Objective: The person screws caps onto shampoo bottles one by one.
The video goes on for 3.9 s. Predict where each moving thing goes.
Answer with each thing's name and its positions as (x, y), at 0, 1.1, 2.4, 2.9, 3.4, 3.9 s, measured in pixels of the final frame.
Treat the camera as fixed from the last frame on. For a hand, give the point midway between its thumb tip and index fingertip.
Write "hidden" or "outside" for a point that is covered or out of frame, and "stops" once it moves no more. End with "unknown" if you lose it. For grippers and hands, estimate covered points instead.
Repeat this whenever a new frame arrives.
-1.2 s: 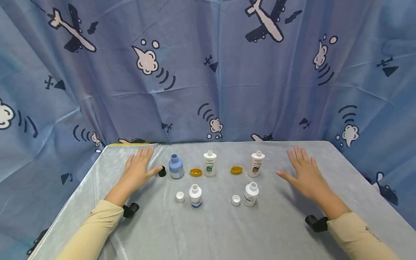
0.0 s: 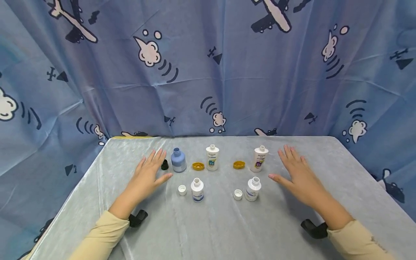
right hand: (280, 161) (247, 175) (210, 185) (206, 185) (202, 187) (207, 184)

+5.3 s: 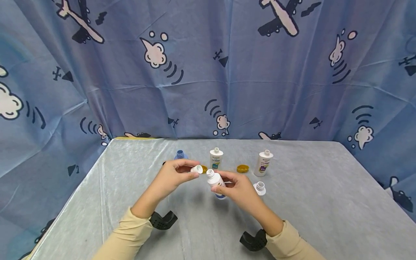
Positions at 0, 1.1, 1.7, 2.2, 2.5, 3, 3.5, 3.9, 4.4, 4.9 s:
white screw cap: (197, 170) (202, 174) (203, 176) stops

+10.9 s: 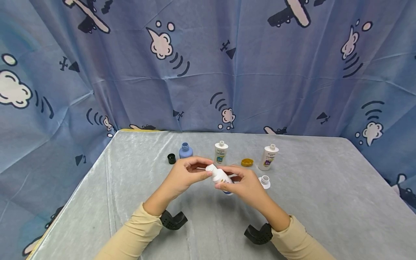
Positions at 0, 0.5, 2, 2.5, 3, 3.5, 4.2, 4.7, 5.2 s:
small white bottle with blue label: (222, 180) (222, 180) (223, 179) (223, 180) (223, 179) (223, 180) (223, 180) (220, 181) (212, 177)

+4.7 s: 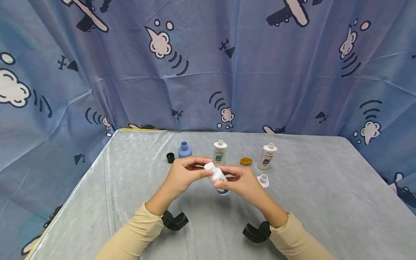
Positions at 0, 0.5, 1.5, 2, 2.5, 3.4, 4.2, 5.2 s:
small white bottle with blue label: (218, 180) (211, 175) (201, 177) (201, 177) (200, 173) stops
white screw cap: (209, 167) (205, 162) (200, 165) stops
left hand: (219, 167) (215, 162) (210, 165) (211, 167) (211, 162) (245, 177) (255, 187) (254, 193)
right hand: (221, 176) (222, 173) (222, 173) (223, 173) (227, 168) (270, 165) (273, 176) (268, 182)

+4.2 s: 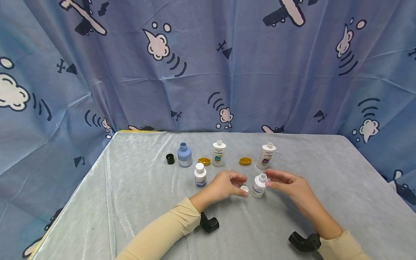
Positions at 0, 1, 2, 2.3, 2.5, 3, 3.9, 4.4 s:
small white bottle with printed label: (259, 186) (259, 186) (252, 169) (250, 169) (250, 169) (254, 170) (251, 172) (250, 175)
white screw cap: (244, 190) (244, 192) (234, 167) (233, 163) (234, 163) (236, 163) (233, 158) (234, 160)
left hand: (254, 187) (253, 192) (245, 168) (243, 163) (243, 164) (245, 163) (242, 157) (242, 158)
right hand: (272, 175) (267, 181) (258, 163) (255, 163) (254, 164) (256, 165) (252, 168) (251, 171)

